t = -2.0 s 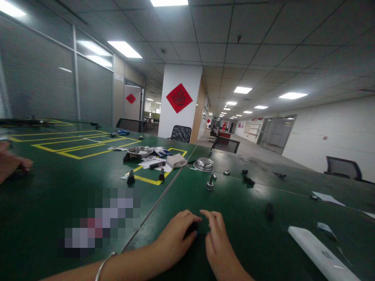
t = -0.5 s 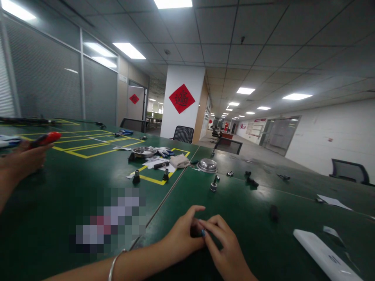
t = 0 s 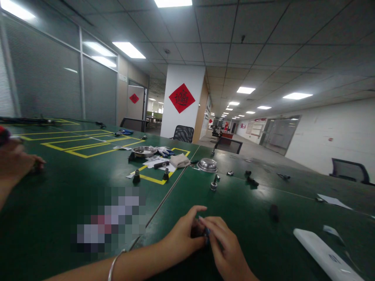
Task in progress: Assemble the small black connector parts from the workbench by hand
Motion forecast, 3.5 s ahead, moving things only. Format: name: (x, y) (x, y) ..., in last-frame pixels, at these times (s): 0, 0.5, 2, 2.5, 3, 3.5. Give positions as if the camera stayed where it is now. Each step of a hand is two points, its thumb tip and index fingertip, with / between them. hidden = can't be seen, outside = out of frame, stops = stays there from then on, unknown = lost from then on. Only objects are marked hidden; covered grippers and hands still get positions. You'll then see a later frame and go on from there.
right hand: (211, 233)/(197, 220) (208, 234)/(196, 224) (211, 231)/(208, 210) (210, 235)/(201, 220) (210, 233)/(205, 213) (212, 231)/(204, 217)

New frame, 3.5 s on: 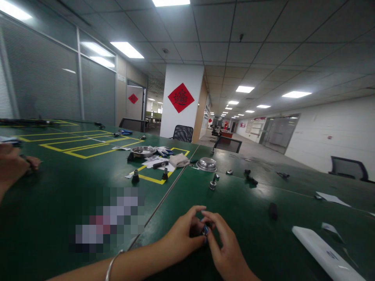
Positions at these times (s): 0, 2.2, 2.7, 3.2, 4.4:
small black connector with metal tip: (199, 230) hidden (155, 175) stops
small black connector with metal tip: (165, 175) (165, 175) hidden hidden (203, 231)
left hand: (206, 242)/(207, 212) (166, 174)/(165, 166) unknown

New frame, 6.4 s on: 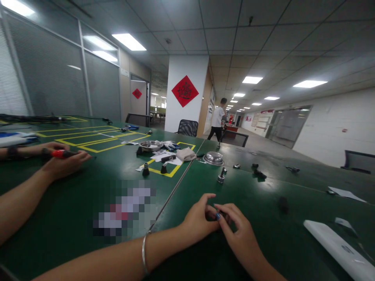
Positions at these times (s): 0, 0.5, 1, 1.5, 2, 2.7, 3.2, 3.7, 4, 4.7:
small black connector with metal tip: (212, 214) (213, 215) (212, 214) (212, 214) (212, 214) (212, 217) (216, 217) (218, 199) (184, 167) hidden
left hand: (222, 226)/(217, 198) (222, 227)/(218, 199) (222, 227)/(218, 200) (221, 227)/(218, 201) (221, 226)/(218, 202) (219, 228)/(218, 200) (215, 225)/(226, 196) (215, 203)/(223, 198) (185, 169)/(188, 166) (177, 162)/(174, 150)
right hand: (221, 216)/(213, 208) (221, 216)/(213, 208) (221, 217)/(212, 204) (220, 217)/(211, 205) (221, 217)/(213, 202) (218, 216)/(214, 212) (220, 218)/(215, 207) (236, 209)/(240, 195) (236, 208)/(234, 198) (232, 207)/(231, 197)

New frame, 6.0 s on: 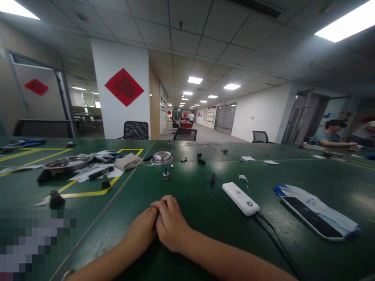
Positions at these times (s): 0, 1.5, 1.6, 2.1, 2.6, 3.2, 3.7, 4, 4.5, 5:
small black connector with metal tip: hidden (157, 213) (157, 213) (152, 216) (151, 219) stops
left hand: (157, 223)/(164, 213) (161, 218)/(162, 194) (160, 220)/(159, 193) (156, 221)/(161, 213) (156, 224)/(158, 217) (156, 225)/(158, 221) (158, 224)/(160, 219) stops
right hand: (161, 220)/(150, 205) (160, 211)/(155, 204) (162, 208)/(157, 203) (161, 214)/(154, 209) (158, 218)/(147, 215) (159, 219)/(153, 208) (159, 216)/(151, 211) (160, 216)/(149, 210) stops

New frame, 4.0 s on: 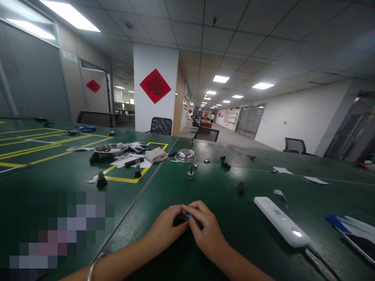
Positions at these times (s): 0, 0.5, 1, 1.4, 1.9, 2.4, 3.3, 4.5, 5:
small black connector with metal tip: (180, 219) (180, 219) (181, 219) (181, 219) (181, 219) (182, 219) (130, 180) (128, 176) (128, 176)
black connector with threaded collar: (102, 180) (102, 180) (102, 180) (102, 180) (102, 180) (102, 180) (102, 180) (109, 187) hidden
left hand: (188, 223)/(190, 219) (188, 223)/(189, 220) (188, 223)/(190, 220) (189, 223)/(193, 220) (189, 223)/(190, 221) (186, 226)/(190, 220) (129, 178)/(133, 176) (108, 179)/(108, 180) (142, 189)/(143, 190)
right hand: (190, 218)/(180, 209) (190, 218)/(179, 211) (192, 219)/(179, 209) (190, 217)/(181, 209) (190, 218)/(181, 208) (190, 220)/(186, 202) (193, 215)/(195, 198) (197, 219)/(191, 203) (194, 235)/(180, 222)

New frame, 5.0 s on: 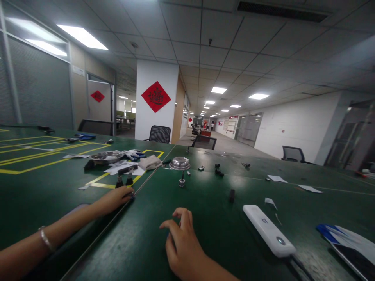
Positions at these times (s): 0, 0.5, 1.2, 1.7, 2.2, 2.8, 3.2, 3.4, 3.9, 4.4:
black connector with threaded collar: hidden hidden (160, 224) (158, 226) (153, 225) (151, 225) stops
left hand: (131, 196)/(132, 197) (156, 211)/(156, 216) (163, 227)/(164, 223) (161, 235)/(173, 222) (164, 240)/(171, 215) (166, 233)/(170, 213) (167, 234)/(172, 216) (166, 235)/(172, 223) (167, 236)/(172, 228) (166, 235)/(171, 227)
right hand: (175, 243)/(161, 229) (173, 247)/(158, 233) (173, 238)/(169, 214) (180, 226)/(173, 222) (175, 227)/(166, 217) (170, 228)/(162, 218) (169, 229)/(164, 222) (168, 227)/(161, 219) (168, 227)/(159, 218) (170, 226)/(160, 215)

